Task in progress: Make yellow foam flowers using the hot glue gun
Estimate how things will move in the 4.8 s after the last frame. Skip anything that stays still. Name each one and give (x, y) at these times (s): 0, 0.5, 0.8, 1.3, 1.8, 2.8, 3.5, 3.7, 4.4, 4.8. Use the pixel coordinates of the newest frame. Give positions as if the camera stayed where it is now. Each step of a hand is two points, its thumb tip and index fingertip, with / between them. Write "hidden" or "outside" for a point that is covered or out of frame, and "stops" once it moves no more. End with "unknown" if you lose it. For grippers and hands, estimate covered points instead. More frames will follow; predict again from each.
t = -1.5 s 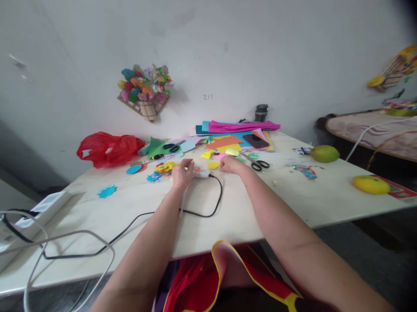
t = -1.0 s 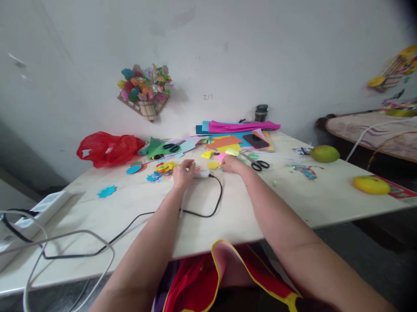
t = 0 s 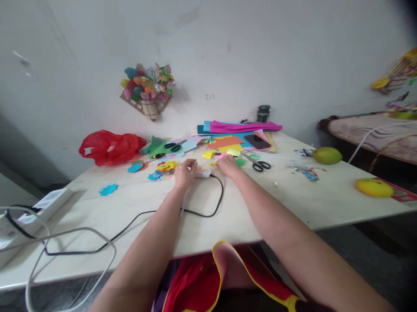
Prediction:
yellow foam flower: (214, 164) (214, 163) (219, 152) (204, 156) (198, 158) (199, 159) (200, 152) (201, 155) (201, 161) (197, 158)
left hand: (196, 164)/(196, 161) (197, 164)/(196, 162) (197, 163)/(196, 162) (202, 161)/(199, 156) (201, 161)/(196, 153) (202, 166)/(198, 154) (199, 166)/(195, 156) (200, 166)/(196, 156) (199, 160)/(198, 161) (197, 158)/(193, 161)
right hand: (219, 165)/(218, 167) (218, 164)/(217, 166) (224, 154)/(223, 155) (211, 157)/(209, 158) (203, 162)/(201, 162) (205, 161)/(202, 162) (208, 150)/(208, 152) (208, 153)/(207, 155) (208, 159)/(207, 162) (219, 156)/(216, 158)

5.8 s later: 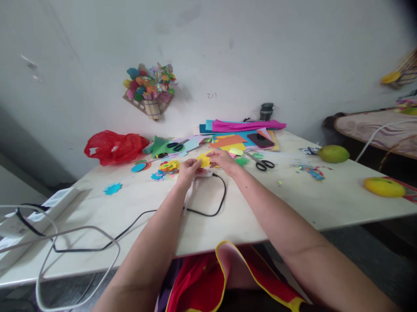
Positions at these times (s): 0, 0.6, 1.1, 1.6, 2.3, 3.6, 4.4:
yellow foam flower: (204, 161) (197, 156) (184, 151) (188, 155) (197, 162) stops
white hot glue gun: (202, 172) (202, 172) (193, 173) (205, 161) (216, 151) (214, 155) (215, 155)
left hand: (202, 158)/(201, 163) (198, 156)/(193, 161) (184, 153)/(182, 157) (188, 156)/(185, 159) (197, 165)/(193, 166) stops
right hand: (209, 160)/(206, 156) (207, 154)/(206, 152) (205, 179)/(200, 169) (215, 162)/(215, 159) (212, 160)/(218, 162) (212, 165)/(218, 165) (212, 166)/(219, 165)

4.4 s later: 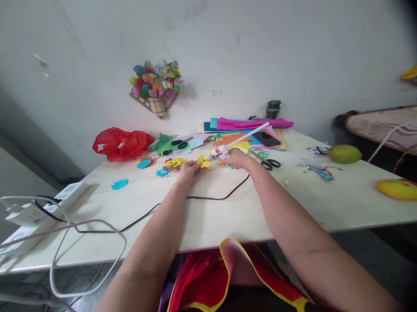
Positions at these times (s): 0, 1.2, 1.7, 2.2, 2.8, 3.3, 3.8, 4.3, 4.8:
yellow foam flower: (203, 162) (203, 161) (202, 160) (203, 159) (201, 157) (201, 157) (201, 157) (193, 151) (191, 151)
white hot glue gun: (220, 153) (219, 152) (219, 152) (223, 146) (220, 148) (220, 150) (221, 147) (220, 151) (203, 166)
left hand: (203, 162)/(201, 164) (202, 162)/(200, 163) (202, 162)/(200, 163) (201, 161)/(200, 161) (201, 160)/(198, 160) (201, 160)/(198, 159) (200, 160)/(198, 159) (192, 156)/(190, 156) (190, 154)/(188, 155)
right hand: (217, 164)/(223, 163) (217, 163)/(223, 162) (218, 163)/(223, 161) (219, 157)/(225, 160) (218, 159)/(223, 160) (218, 160)/(221, 159) (218, 158)/(224, 158) (220, 157)/(221, 153) (211, 170)/(207, 164)

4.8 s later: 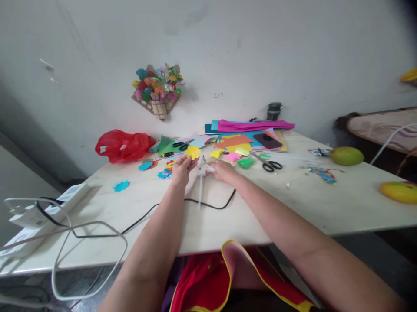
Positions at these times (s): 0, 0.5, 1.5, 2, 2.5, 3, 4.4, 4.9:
yellow foam flower: (193, 153) (197, 155) (202, 156) (206, 160) (209, 161) (209, 162) (211, 162) (212, 164)
left hand: (192, 156)/(190, 157) (197, 158)/(194, 159) (201, 159)/(198, 160) (204, 161)/(202, 162) (207, 163)/(206, 163) (208, 164)/(207, 163) stops
right hand: (213, 172)/(209, 166) (231, 161)/(234, 161) (233, 166)/(233, 165) (218, 153)/(217, 153) (213, 158)/(210, 157) (211, 159)/(210, 159) (211, 155)/(215, 161) (209, 161)/(214, 163)

